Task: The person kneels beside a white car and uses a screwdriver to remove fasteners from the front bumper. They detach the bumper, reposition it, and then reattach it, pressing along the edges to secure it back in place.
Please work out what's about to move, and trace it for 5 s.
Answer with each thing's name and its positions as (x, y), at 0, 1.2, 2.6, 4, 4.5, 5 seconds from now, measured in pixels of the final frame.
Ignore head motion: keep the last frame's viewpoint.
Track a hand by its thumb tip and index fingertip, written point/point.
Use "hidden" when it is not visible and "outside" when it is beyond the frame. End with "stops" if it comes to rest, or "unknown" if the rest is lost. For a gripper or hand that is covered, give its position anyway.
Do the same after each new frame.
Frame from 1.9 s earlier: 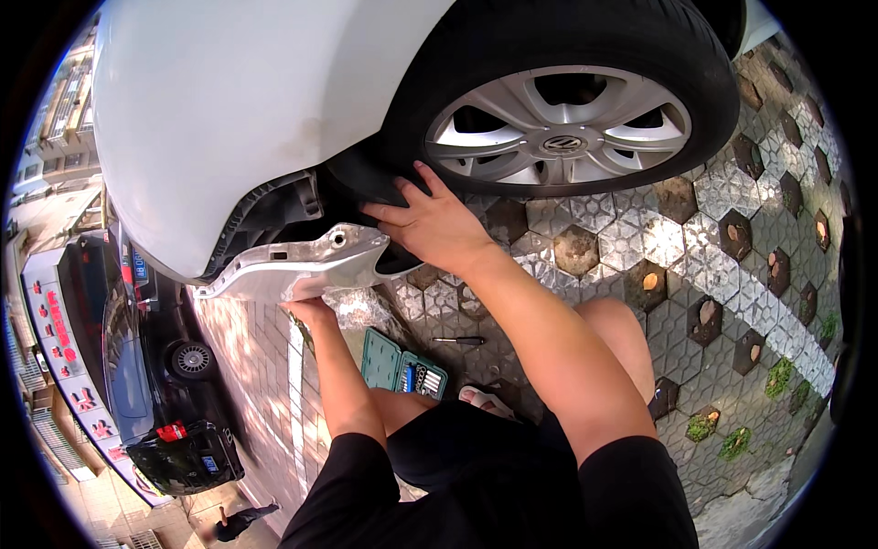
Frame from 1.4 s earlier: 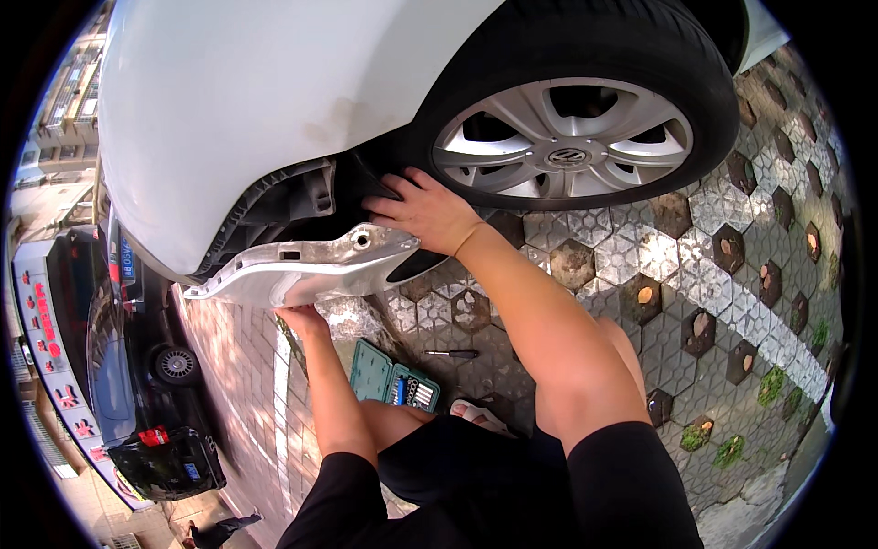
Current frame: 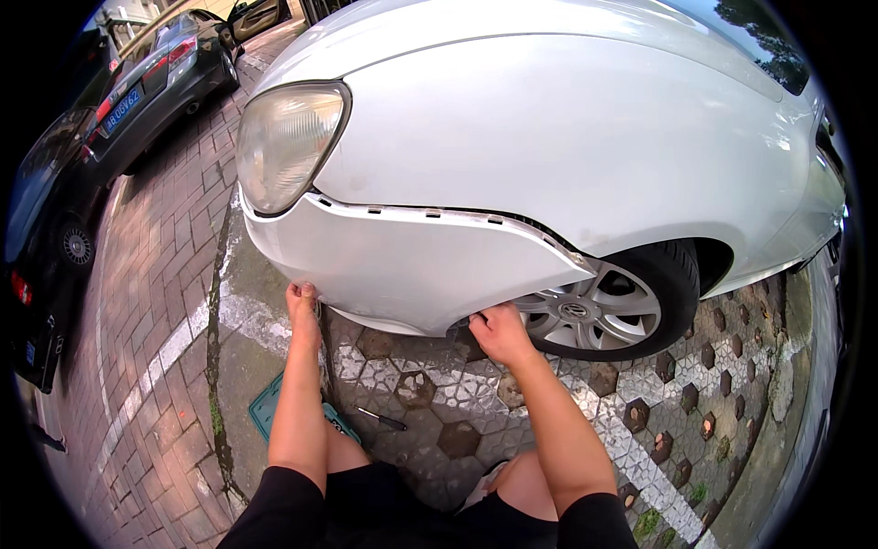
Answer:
white front bumper: (398, 268) (377, 256) (371, 269) (336, 261) (334, 262) (368, 282)
left hand: (306, 281)/(302, 276) (288, 280)/(297, 275) (308, 275)/(308, 272) (320, 268)/(317, 270) stops
right hand: (467, 320)/(468, 308) (490, 262)/(482, 250) (551, 262)/(530, 243) (293, 271)/(309, 262) (319, 290)/(341, 264) (261, 292)/(280, 271)

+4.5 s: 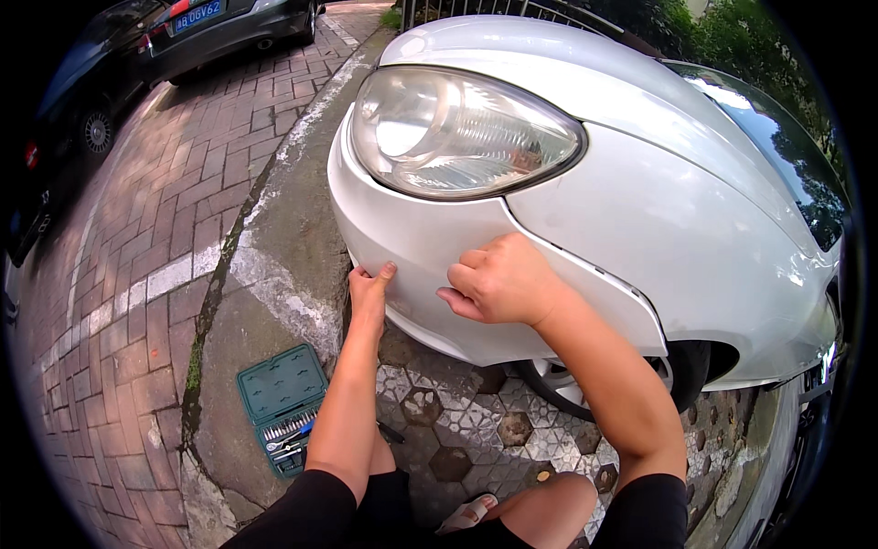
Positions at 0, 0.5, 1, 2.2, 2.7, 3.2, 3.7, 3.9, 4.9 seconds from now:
white front bumper: (432, 268) (436, 294) (453, 257) (440, 259) (449, 273) (431, 261) (470, 250) (514, 286) (519, 303)
left hand: (393, 262)/(384, 261) (392, 266)/(380, 262) (397, 264)/(374, 270) (383, 261)/(379, 262) (378, 262)/(376, 262) (379, 255)/(375, 256) (505, 254)/(422, 187) (523, 246)/(430, 184) (492, 246)/(409, 176)
right hand: (442, 298)/(472, 279) (396, 283)/(424, 266) (341, 360)/(366, 340) (435, 286)/(462, 281) (420, 422)/(444, 416) (467, 309)/(498, 299) (474, 309)/(503, 302) (531, 336)/(557, 345) (606, 345)/(598, 345)

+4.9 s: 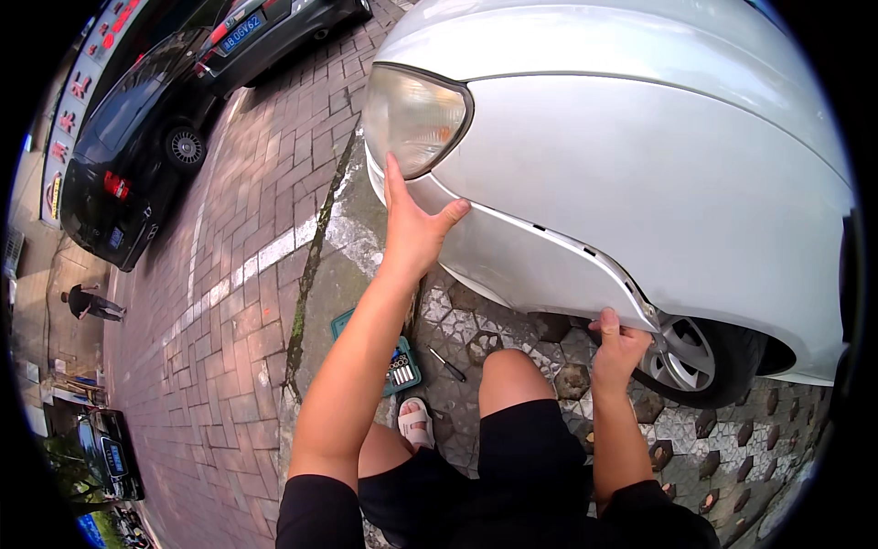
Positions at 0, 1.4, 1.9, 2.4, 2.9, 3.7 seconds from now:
white front bumper: (494, 258) (488, 261) (480, 255) (500, 255) (513, 265) (517, 261)
left hand: (467, 207)/(389, 160) (504, 212)/(414, 162) (503, 207)/(413, 156) (521, 216)/(426, 156) (507, 228)/(409, 171) (507, 226)/(409, 171)
right hand: (605, 308)/(603, 306) (568, 279)/(561, 267) (535, 269)/(532, 263) (577, 263)/(574, 260) (592, 284)/(585, 283) (631, 316)/(621, 309)

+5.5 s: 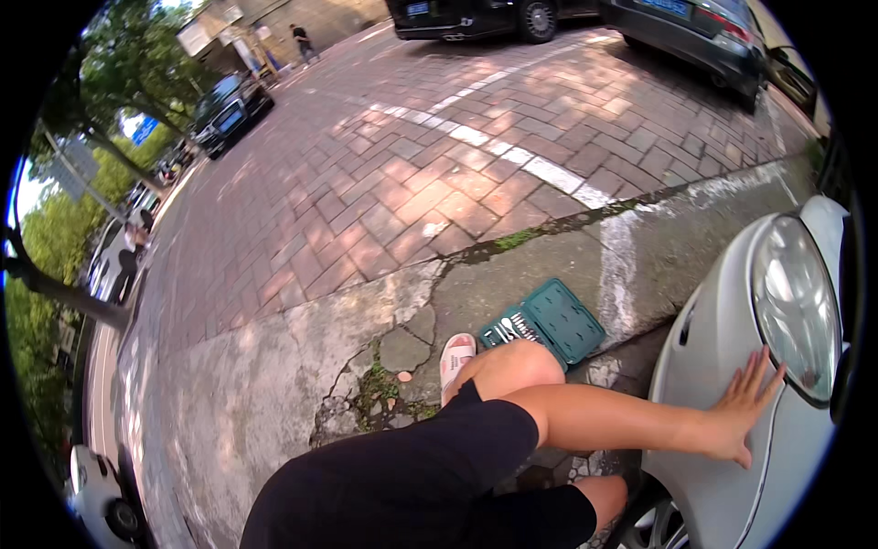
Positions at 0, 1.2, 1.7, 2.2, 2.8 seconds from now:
white front bumper: (716, 391) hidden hidden (694, 364) (702, 374)
right hand: (714, 518)/(712, 519) (684, 409)/(706, 343) (602, 414)/(626, 390) (557, 425)/(563, 425) (557, 430)/(556, 436)

